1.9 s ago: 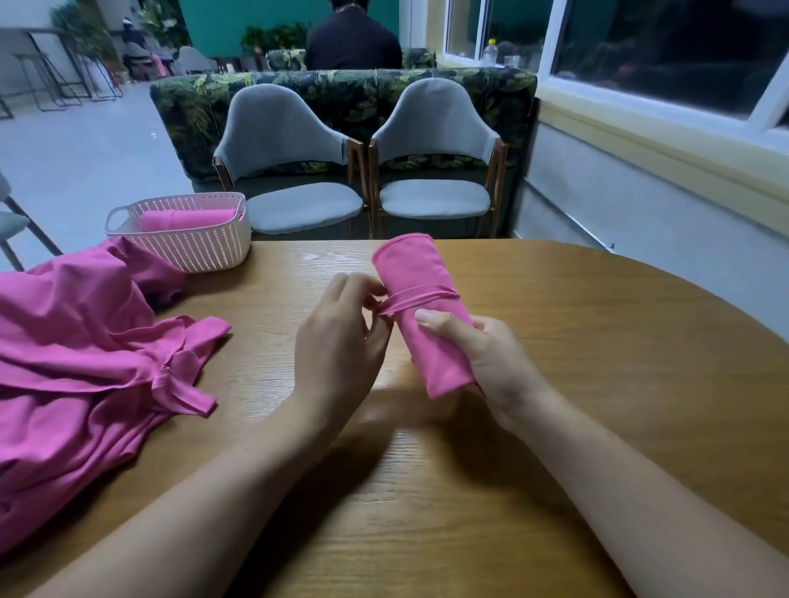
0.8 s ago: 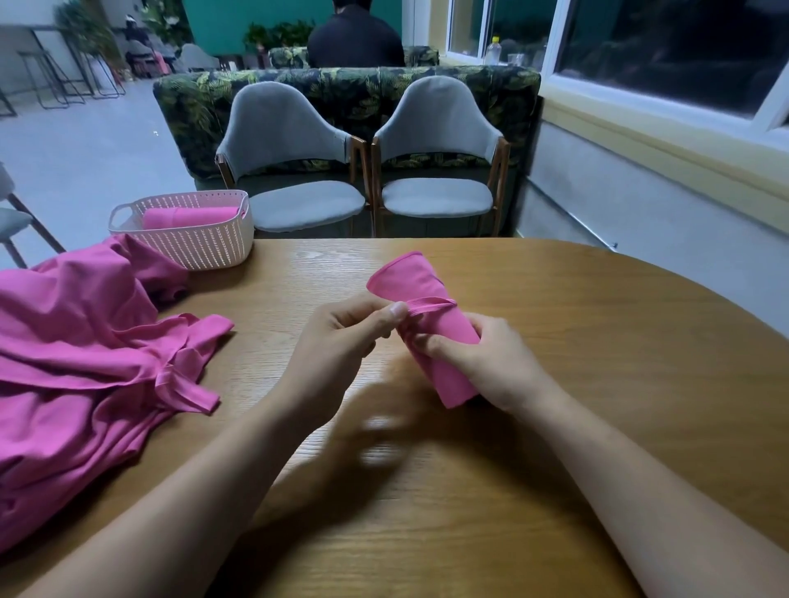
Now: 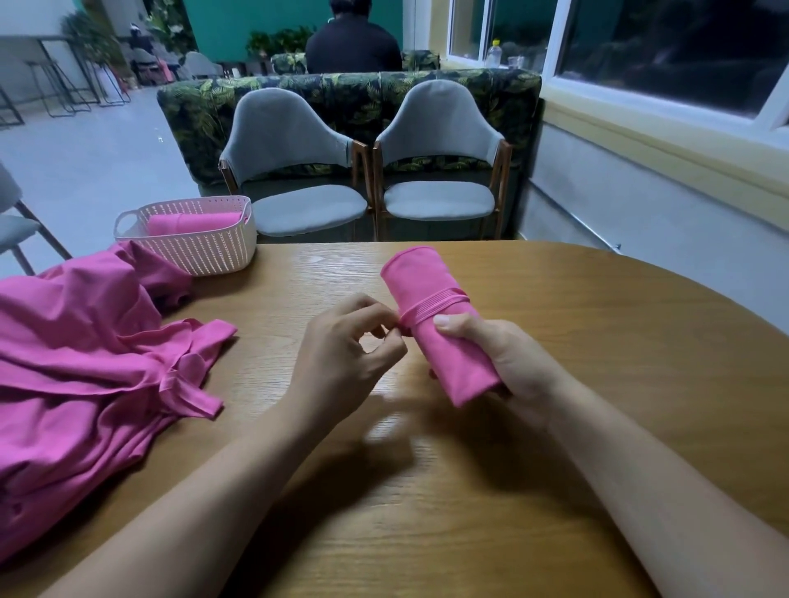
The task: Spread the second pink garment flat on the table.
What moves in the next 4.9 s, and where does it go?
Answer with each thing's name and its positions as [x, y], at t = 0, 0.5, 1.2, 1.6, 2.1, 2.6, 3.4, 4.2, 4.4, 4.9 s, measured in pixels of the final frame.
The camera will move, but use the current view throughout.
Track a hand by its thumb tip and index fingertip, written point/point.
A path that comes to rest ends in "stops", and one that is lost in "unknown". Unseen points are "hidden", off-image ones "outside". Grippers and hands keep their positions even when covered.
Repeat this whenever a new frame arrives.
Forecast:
rolled pink garment: [439, 324] [433, 328] [442, 325] [444, 326] [430, 331] [433, 329] [432, 319] [421, 335] [415, 338] [405, 337]
left hand: [395, 335]/[405, 333] [387, 338]/[400, 343] [411, 317]/[414, 332] [411, 328]/[415, 342] [398, 335]/[394, 336] [384, 355]/[393, 341] [422, 317]/[404, 310] [425, 345]/[397, 303] [408, 343]/[389, 310] [393, 343]/[392, 317]
right hand: [439, 326]/[428, 342] [429, 330]/[425, 351] [436, 328]/[437, 341] [440, 326]/[435, 347] [428, 334]/[423, 349] [434, 333]/[427, 352] [423, 323]/[454, 295] [452, 326]/[458, 331] [452, 329]/[448, 337] [450, 331]/[450, 337]

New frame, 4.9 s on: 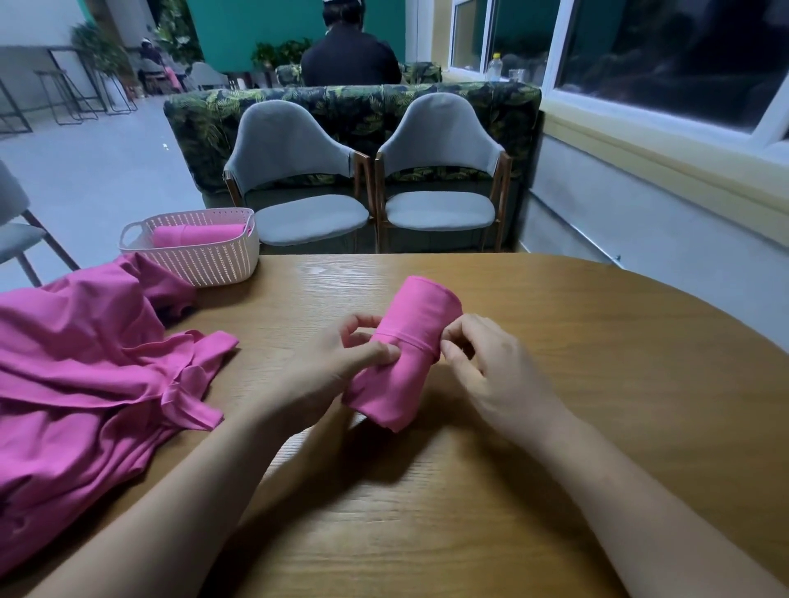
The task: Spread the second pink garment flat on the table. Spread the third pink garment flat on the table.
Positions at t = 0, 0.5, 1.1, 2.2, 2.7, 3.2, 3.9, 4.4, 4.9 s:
rolled pink garment: [404, 351] [376, 315] [251, 215] [201, 236] [205, 239] [186, 240] stops
loose pink buttoned garment: [91, 385] [91, 385] [91, 385] [91, 385] [91, 385] [91, 385] [29, 419] outside outside
left hand: [393, 358]/[392, 331] [363, 323]/[355, 286] [259, 258]/[257, 212] [186, 245]/[208, 232] [217, 240]/[197, 233] [200, 233]/[188, 226] [63, 335]/[60, 314] [117, 407]/[112, 377] [23, 357]/[10, 363]
right hand: [448, 346]/[448, 352] [404, 307]/[418, 254] [270, 243]/[291, 202] [247, 253]/[231, 228] [247, 261]/[235, 232] [244, 273]/[237, 225] [194, 376]/[165, 369] [145, 374]/[169, 370] [143, 366]/[149, 347]

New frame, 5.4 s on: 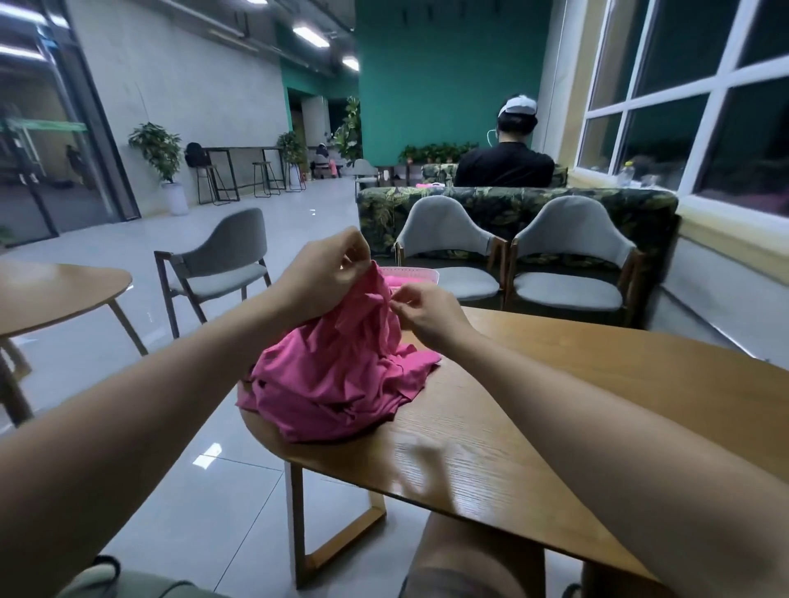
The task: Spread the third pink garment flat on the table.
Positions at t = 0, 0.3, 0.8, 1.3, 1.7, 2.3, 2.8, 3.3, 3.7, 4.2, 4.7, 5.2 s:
loose pink buttoned garment: [339, 367] [338, 364] [347, 347] [344, 339] [348, 339] [367, 333] [368, 321] [407, 304] [497, 284] [549, 362] [557, 397] [572, 396]
left hand: [366, 264]/[365, 261] [373, 259]/[371, 254] [326, 285]/[333, 282] [326, 232]/[343, 232] [391, 207]/[394, 207] [365, 313]/[345, 270] [317, 228]/[325, 227] [427, 120]/[447, 116] [580, 53]/[609, 42] [606, 234]/[632, 213] [691, 212]/[670, 193] [665, 223]/[659, 217]
right hand: [391, 306]/[388, 308] [368, 296]/[377, 272] [433, 236]/[425, 241] [423, 255]/[412, 204] [398, 247]/[389, 233] [465, 187]/[463, 182] [500, 202]/[499, 196] [613, 145]/[607, 138] outside outside/[788, 145] [710, 182]/[709, 176] [661, 213]/[677, 197]

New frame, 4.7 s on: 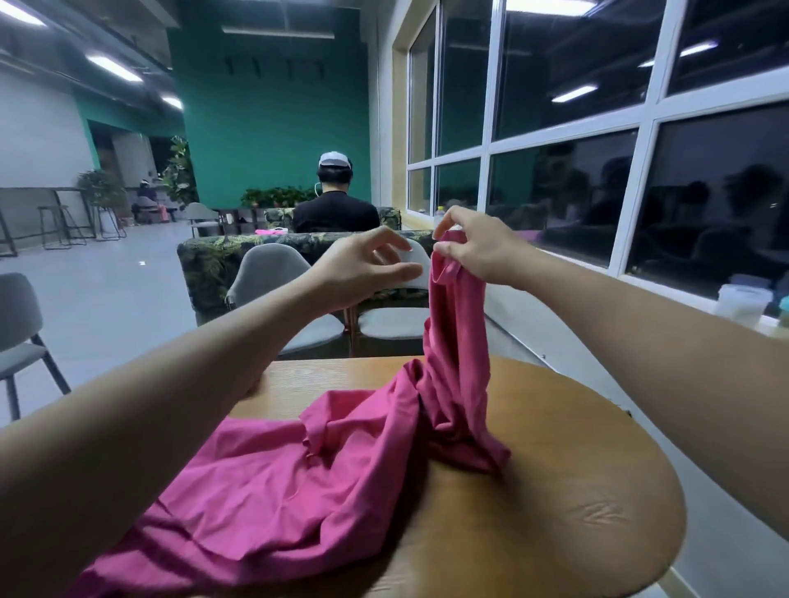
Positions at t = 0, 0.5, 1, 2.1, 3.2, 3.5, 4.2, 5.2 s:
loose pink buttoned garment: [351, 456] [359, 454] [353, 447] [328, 448] [414, 459] [403, 462] [356, 461] [363, 452]
left hand: [421, 270]/[410, 253] [412, 277]/[407, 273] [360, 277]/[352, 277] [311, 269]/[333, 272] [451, 310]/[430, 299] [405, 282]/[390, 284] [334, 257]/[325, 259] [287, 248]/[291, 248]
right hand: [438, 242]/[438, 237] [401, 272]/[416, 255] [437, 302]/[438, 312] [424, 382]/[430, 370] [437, 250]/[430, 253] [411, 278]/[436, 276] [472, 337]/[465, 339] [507, 217]/[510, 230]

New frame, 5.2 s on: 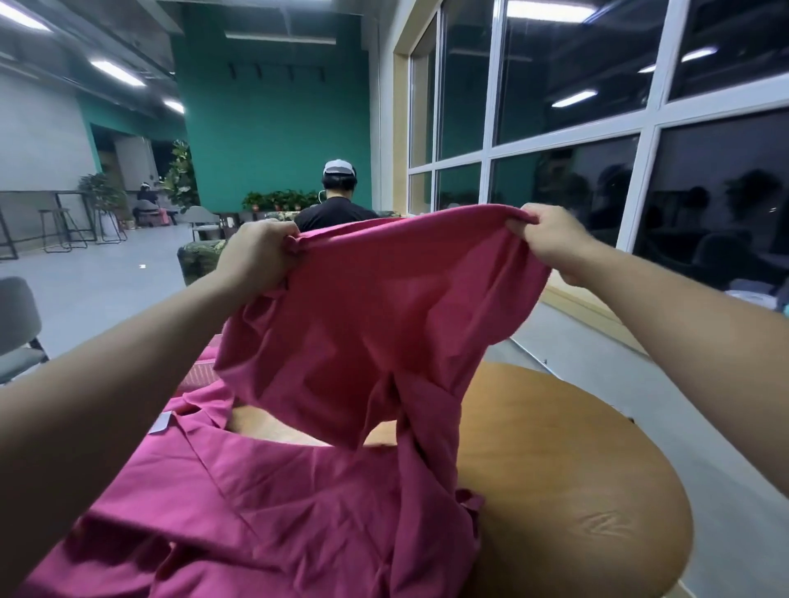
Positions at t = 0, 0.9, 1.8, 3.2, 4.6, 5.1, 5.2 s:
loose pink buttoned garment: [364, 462] [371, 444] [371, 469] [367, 474] [358, 477] [353, 476] [347, 472]
left hand: [287, 254]/[291, 254] [341, 326]/[342, 323] [366, 386]/[353, 378] [381, 426]/[399, 406] [370, 418]/[391, 401] [353, 425]/[362, 418] [338, 416]/[345, 411]
right hand: [510, 224]/[513, 236] [475, 307]/[497, 319] [459, 389]/[461, 385] [469, 430]/[464, 420] [460, 430]/[461, 422] [473, 415]/[476, 414] [484, 409]/[486, 410]

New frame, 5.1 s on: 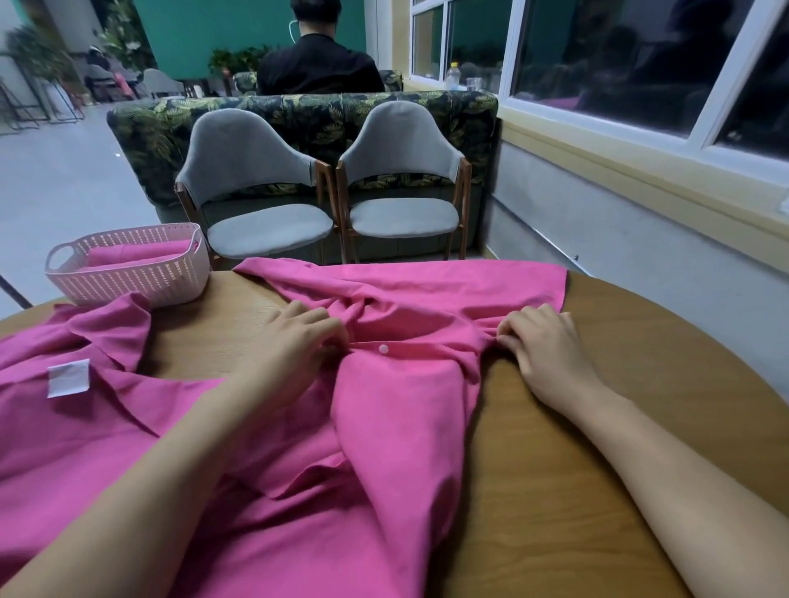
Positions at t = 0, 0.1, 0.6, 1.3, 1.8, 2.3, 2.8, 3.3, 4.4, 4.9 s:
loose pink buttoned garment: [333, 425] [325, 420] [312, 413] [320, 425] [292, 398] [306, 408] [289, 394] [292, 395] [283, 365] [296, 329]
left hand: [331, 356]/[342, 348] [309, 344]/[317, 338] [312, 334]/[325, 319] [390, 351]/[377, 352] [283, 323]/[274, 324] [353, 358]/[362, 304] [266, 338]/[278, 317] [363, 354]/[394, 338] [412, 393]/[396, 368] [300, 274]/[296, 278]
right hand: [504, 340]/[509, 339] [520, 331]/[523, 333] [514, 349]/[508, 331] [491, 337]/[491, 337] [571, 322]/[566, 317] [525, 335]/[524, 333] [565, 325]/[563, 324] [540, 336]/[534, 328] [555, 323]/[554, 318] [618, 271]/[608, 264]

